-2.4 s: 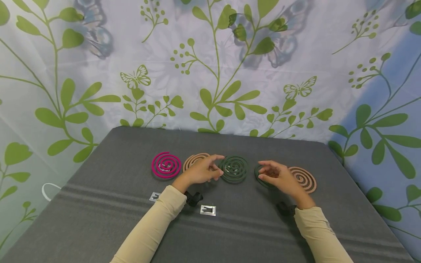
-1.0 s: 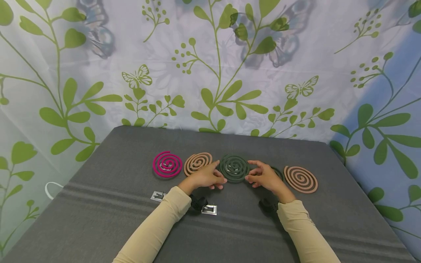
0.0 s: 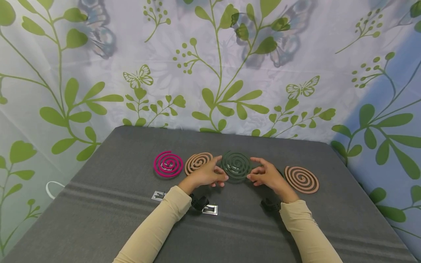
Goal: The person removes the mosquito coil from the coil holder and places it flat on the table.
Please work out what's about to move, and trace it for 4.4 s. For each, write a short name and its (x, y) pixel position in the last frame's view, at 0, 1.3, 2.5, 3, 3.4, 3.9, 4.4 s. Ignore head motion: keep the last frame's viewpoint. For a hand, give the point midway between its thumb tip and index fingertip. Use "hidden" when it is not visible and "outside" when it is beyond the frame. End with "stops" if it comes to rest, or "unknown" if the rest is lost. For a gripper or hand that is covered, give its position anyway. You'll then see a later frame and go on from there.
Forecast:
dark green mosquito coil: (236, 165) (237, 172) (236, 190) (237, 198) (236, 203) (236, 204) (236, 206)
left hand: (227, 166) (228, 167) (225, 186) (224, 189) (223, 194) (223, 196) (222, 198)
right hand: (252, 167) (254, 173) (253, 188) (253, 194) (253, 199) (252, 201) (253, 202)

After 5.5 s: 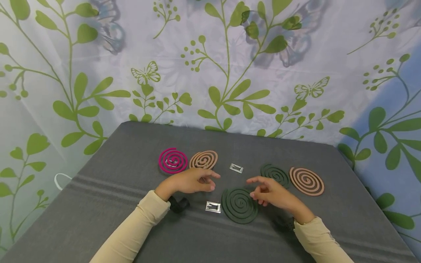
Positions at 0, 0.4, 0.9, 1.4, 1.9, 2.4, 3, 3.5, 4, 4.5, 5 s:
tan mosquito coil: (203, 161) (203, 161) (203, 161) (203, 161) (202, 162) (202, 162) (202, 161) (202, 159) (204, 158) (209, 157) (217, 158)
left hand: (219, 185) (214, 170) (204, 156) (198, 154) (193, 156) (191, 158) (190, 158) (191, 156) (195, 156) (200, 154) (207, 155)
right hand: (251, 189) (243, 177) (230, 168) (222, 161) (215, 158) (215, 162) (215, 162) (216, 159) (219, 158) (225, 158) (233, 159)

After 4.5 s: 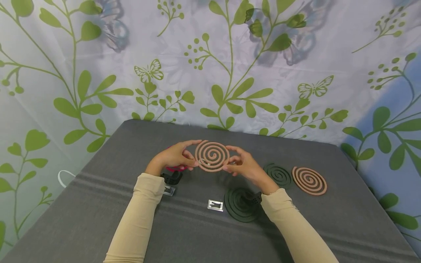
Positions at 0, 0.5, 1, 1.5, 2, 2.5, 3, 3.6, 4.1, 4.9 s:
tan mosquito coil: (212, 156) (220, 157) (229, 162) (240, 169) (250, 174) (259, 181) (267, 188) (274, 196) (279, 200) (280, 205)
left hand: (203, 153) (210, 153) (220, 158) (231, 164) (241, 169) (250, 177) (257, 184) (265, 194) (268, 201) (270, 205)
right hand: (228, 157) (236, 158) (246, 163) (257, 170) (266, 173) (275, 180) (285, 186) (291, 192) (294, 195) (296, 198)

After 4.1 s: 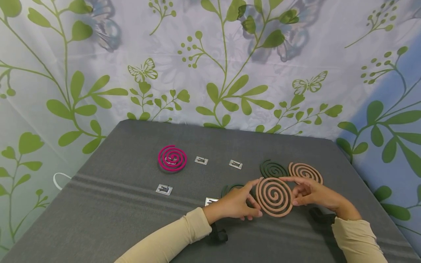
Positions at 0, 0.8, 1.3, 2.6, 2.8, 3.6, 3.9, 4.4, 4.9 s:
left hand: (264, 197) (266, 202) (265, 203) (266, 202) (265, 201) (240, 174) (229, 163) (211, 148) (196, 142)
right hand: (289, 191) (292, 194) (292, 196) (291, 189) (289, 185) (277, 180) (271, 178) (257, 173) (243, 172)

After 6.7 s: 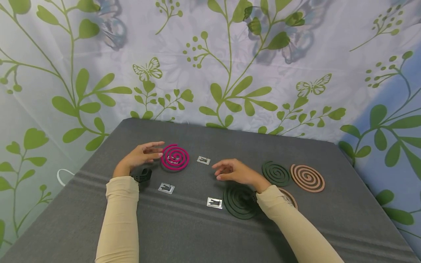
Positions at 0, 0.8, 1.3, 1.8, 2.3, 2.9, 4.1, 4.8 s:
pink mosquito coil: (175, 157) (175, 157) (174, 157) (174, 157) (174, 156) (174, 154) (184, 151) (195, 151)
left hand: (165, 149) (166, 153) (166, 154) (165, 155) (165, 156) (165, 154) (176, 149) (186, 149)
right hand: (218, 174) (204, 170) (197, 164) (191, 158) (190, 157) (190, 154) (200, 151) (211, 152)

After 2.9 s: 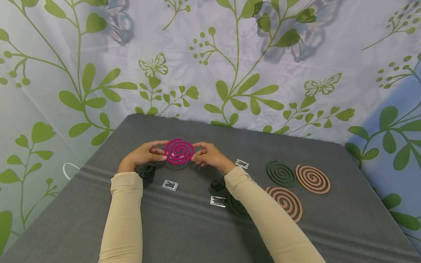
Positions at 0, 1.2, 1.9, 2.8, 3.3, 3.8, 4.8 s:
pink mosquito coil: (179, 151) (190, 149) (201, 149) (221, 153) (233, 157) (242, 163) (262, 175)
left hand: (170, 151) (181, 147) (192, 147) (213, 151) (224, 155) (233, 160) (253, 172)
right hand: (195, 152) (205, 149) (217, 151) (238, 155) (249, 159) (259, 165) (278, 175)

